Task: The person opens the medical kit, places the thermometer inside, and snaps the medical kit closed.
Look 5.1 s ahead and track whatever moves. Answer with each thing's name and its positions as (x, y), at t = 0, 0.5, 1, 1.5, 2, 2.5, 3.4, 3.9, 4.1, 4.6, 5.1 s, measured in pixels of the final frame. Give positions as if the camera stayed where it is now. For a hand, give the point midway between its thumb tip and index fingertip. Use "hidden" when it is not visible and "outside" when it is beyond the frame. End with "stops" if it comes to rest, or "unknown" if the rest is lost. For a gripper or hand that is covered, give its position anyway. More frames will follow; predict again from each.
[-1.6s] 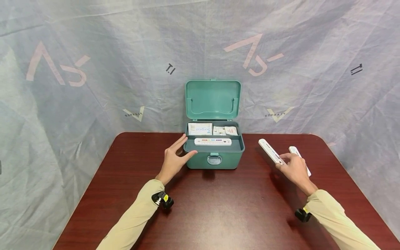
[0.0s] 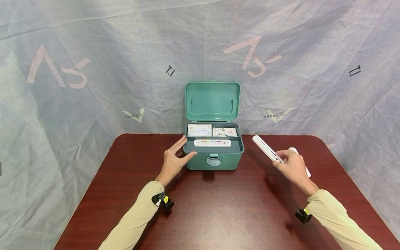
white thermometer case: (268, 150) (265, 149) (266, 148) (263, 147) (261, 147) (259, 147) (252, 146) (246, 144) (243, 144) (237, 143) (233, 143)
right hand: (276, 158) (274, 157) (274, 156) (273, 155) (271, 155) (269, 155) (264, 153) (258, 151) (255, 150) (249, 148) (245, 147)

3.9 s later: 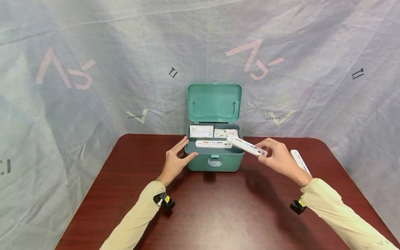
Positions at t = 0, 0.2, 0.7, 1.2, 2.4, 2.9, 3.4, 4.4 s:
white thermometer case: (247, 146) (244, 145) (238, 144) (233, 144) (221, 145) (216, 147) (214, 147) (214, 149)
right hand: (259, 152) (256, 151) (250, 150) (246, 148) (233, 146) (229, 147) (226, 148) (228, 151)

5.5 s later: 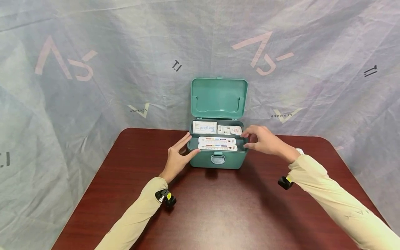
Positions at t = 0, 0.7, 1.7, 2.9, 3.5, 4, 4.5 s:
right hand: (244, 142) (254, 143) (269, 148) (278, 154) (284, 156) (292, 159) (299, 162)

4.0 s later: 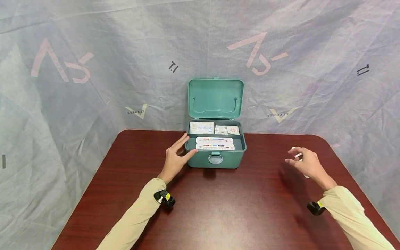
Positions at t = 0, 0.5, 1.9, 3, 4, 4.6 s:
white thermometer case: (301, 162) (301, 162) (301, 161) (299, 158) (289, 156) (284, 154)
right hand: (288, 157) (295, 160) (306, 171) (305, 168) (298, 164) (293, 162)

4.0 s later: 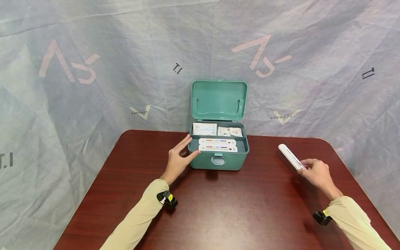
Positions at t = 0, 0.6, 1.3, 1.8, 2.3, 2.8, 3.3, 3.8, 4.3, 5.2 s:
white thermometer case: (292, 159) (287, 157) (281, 155) (279, 154) (276, 153) (273, 150) (271, 147) (268, 146) (263, 147) (253, 145)
right hand: (301, 167) (296, 165) (291, 163) (289, 162) (286, 161) (283, 159) (282, 156) (280, 154) (275, 154) (265, 151)

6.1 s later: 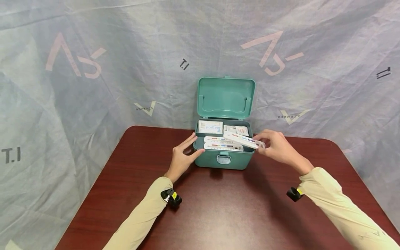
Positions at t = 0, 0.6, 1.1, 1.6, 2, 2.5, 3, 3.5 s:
white thermometer case: (244, 140) (235, 138) (231, 139) (225, 142) stops
right hand: (257, 145) (248, 142) (245, 142) (239, 143) (236, 145) (238, 146) (239, 141) unknown

